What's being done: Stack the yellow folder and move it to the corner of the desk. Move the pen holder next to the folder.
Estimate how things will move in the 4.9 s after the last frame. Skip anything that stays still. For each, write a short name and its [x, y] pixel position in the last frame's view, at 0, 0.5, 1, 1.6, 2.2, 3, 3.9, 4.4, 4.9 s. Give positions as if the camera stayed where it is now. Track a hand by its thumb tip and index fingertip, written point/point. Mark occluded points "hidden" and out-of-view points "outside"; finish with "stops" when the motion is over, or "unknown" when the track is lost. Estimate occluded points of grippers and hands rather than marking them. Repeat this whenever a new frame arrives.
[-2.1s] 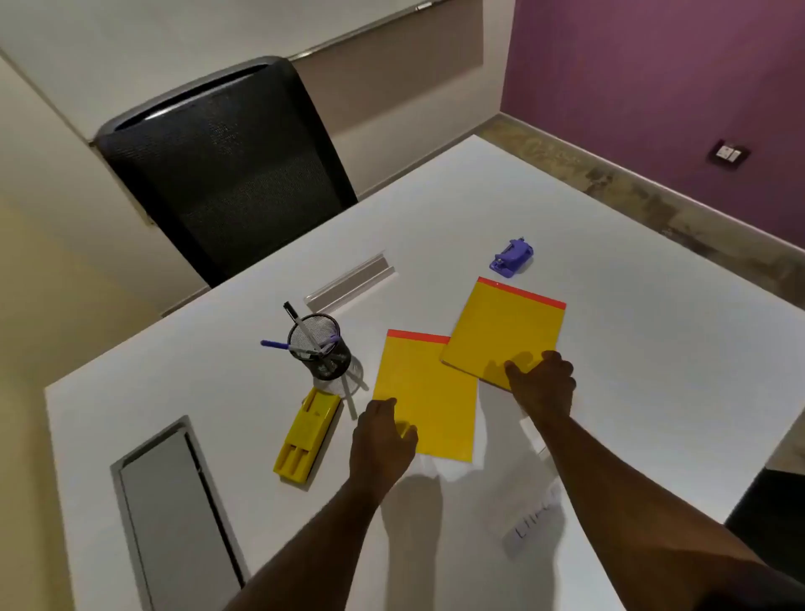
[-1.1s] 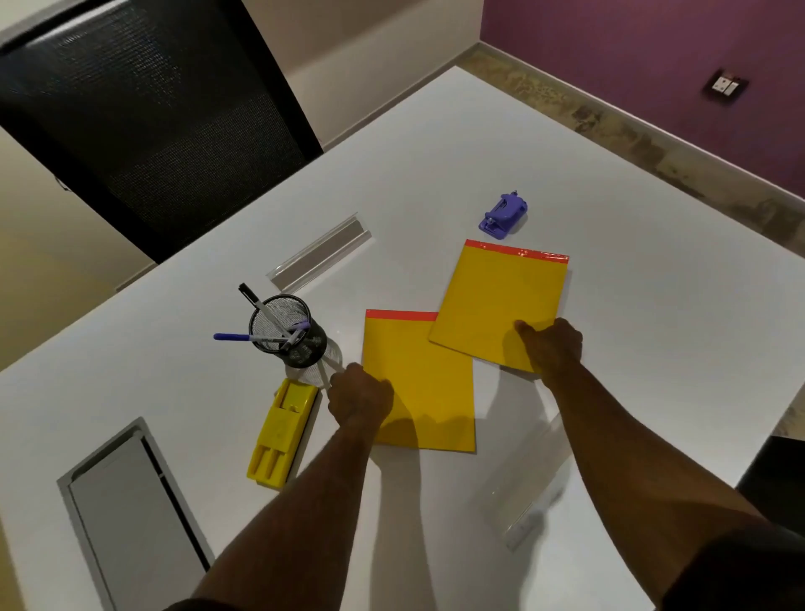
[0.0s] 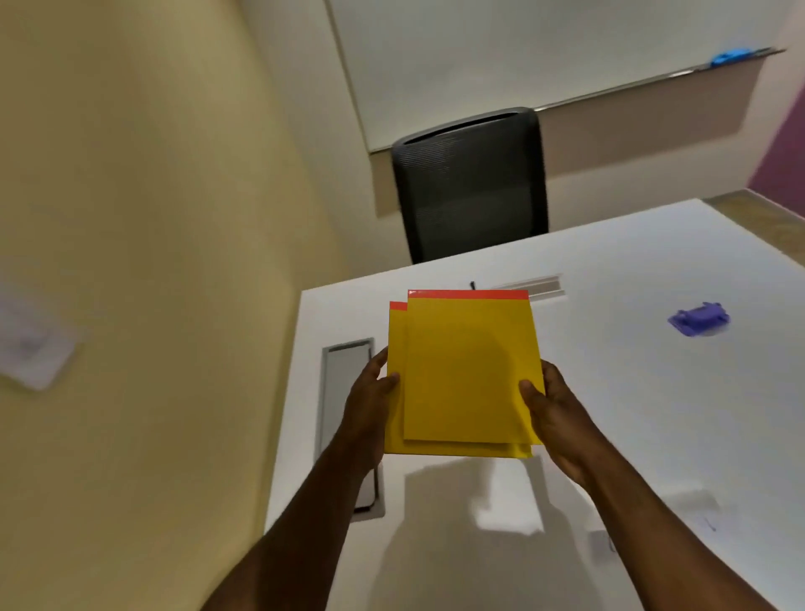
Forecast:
yellow folder with red strip: [470, 367] [343, 425] [307, 459] [305, 452] [313, 464] [318, 456] stops
yellow folder with red strip: [447, 388] [345, 420] [311, 455] [308, 450] hidden hidden hidden hidden hidden
yellow plastic marker-holder eraser: [451, 383] [451, 383] [451, 383] [451, 383] [451, 383] [445, 387] [323, 391] [329, 389] [329, 389]
left hand: [386, 366]/[396, 353] [302, 430]/[298, 403] [281, 469]/[272, 450] [280, 461]/[260, 447] [285, 470]/[270, 457] [316, 472]/[282, 455] [316, 472]/[282, 454] [424, 424]/[410, 385] [442, 445]/[429, 388]
right hand: [515, 377]/[515, 359] [392, 434]/[377, 403] [348, 460]/[351, 433] [345, 456]/[354, 441] [345, 464]/[358, 452] [453, 384]/[439, 367] [327, 402]/[339, 368] [463, 398]/[470, 391] [489, 357]/[523, 327]

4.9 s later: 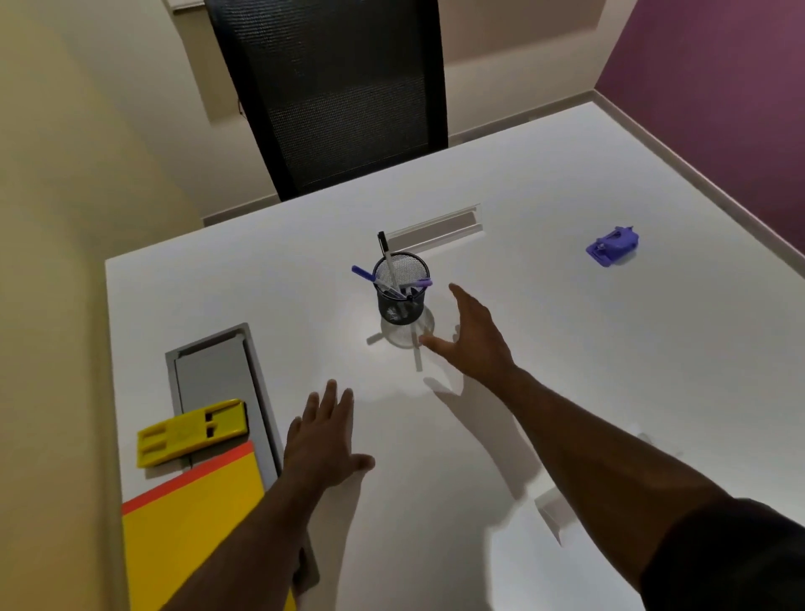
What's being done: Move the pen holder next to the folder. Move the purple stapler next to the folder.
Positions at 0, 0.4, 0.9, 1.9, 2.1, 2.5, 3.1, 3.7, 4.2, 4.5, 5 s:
black mesh pen holder: [401, 289] [401, 289] [401, 289] [401, 289] [401, 289] [362, 291] [178, 297] [143, 309] stops
bunch of marker pens: [391, 271] [389, 267] [380, 273] [390, 262] [389, 263] [358, 261] [159, 271] [109, 290] stops
left hand: [375, 458]/[344, 384] [374, 458]/[333, 388] [376, 462]/[339, 389] [371, 454]/[340, 387] [315, 405]/[284, 380] [231, 429]/[183, 397] [214, 419]/[195, 390] [214, 423]/[198, 392] [362, 379]/[334, 334] [429, 403]/[407, 338] [435, 406]/[418, 319]
right hand: [420, 337]/[454, 288] [373, 277]/[405, 228] [338, 267]/[348, 229] [388, 269]/[413, 253] [392, 320]/[415, 296] [364, 310]/[368, 297] [180, 311]/[186, 300] [171, 335]/[177, 308] [394, 333]/[406, 309] [509, 303]/[525, 285] [618, 247]/[615, 259]

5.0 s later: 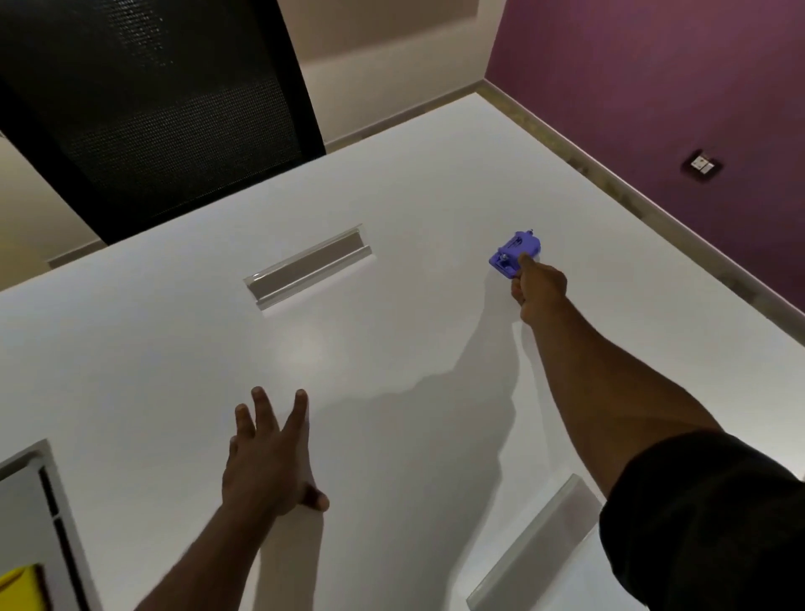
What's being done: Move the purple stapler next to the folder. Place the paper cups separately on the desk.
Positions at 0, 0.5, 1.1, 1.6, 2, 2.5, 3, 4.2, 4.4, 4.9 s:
yellow plastic marker-holder eraser: [18, 592] [18, 592] [18, 592] outside outside stops
purple stapler: [514, 253] [474, 274] [82, 463] outside stops
left hand: [333, 498]/[298, 384] [331, 498]/[280, 386] outside outside outside outside outside outside outside outside
right hand: [520, 257]/[518, 272] [471, 278]/[467, 280] [90, 444]/[91, 452] outside outside/[24, 497] outside outside outside outside outside

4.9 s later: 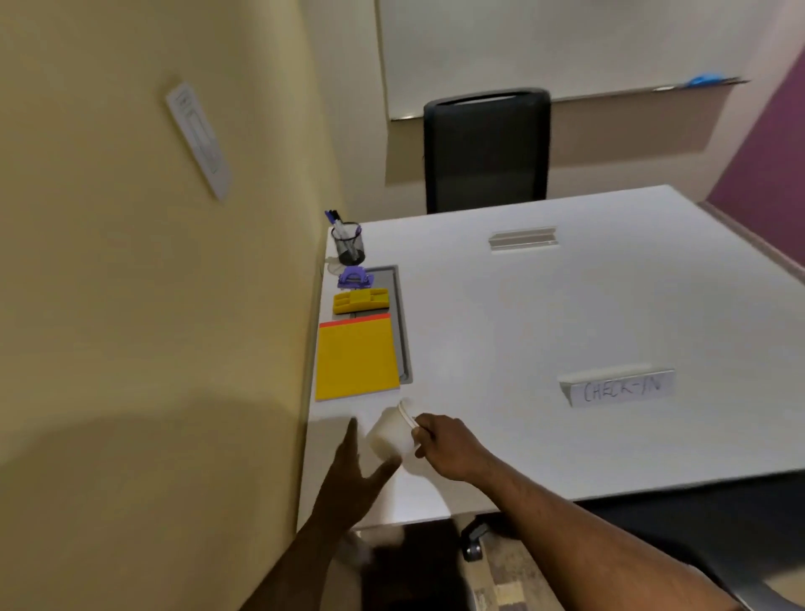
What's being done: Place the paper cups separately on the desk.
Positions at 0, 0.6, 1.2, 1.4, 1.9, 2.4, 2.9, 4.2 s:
white paper cup: [399, 427] [607, 319] outside outside [721, 364] [713, 366] stops
white paper cup: [390, 435] [601, 338] outside outside [706, 299] [794, 268] outside [658, 201]
left hand: [408, 457]/[359, 413] [645, 359]/[619, 286] outside outside/[779, 267] [738, 304]/[674, 277] outside/[764, 248] outside [705, 264]/[671, 280]
right hand: [420, 424]/[425, 442] [653, 319]/[628, 332] outside outside [762, 371]/[738, 375] outside outside [668, 199]/[657, 201]

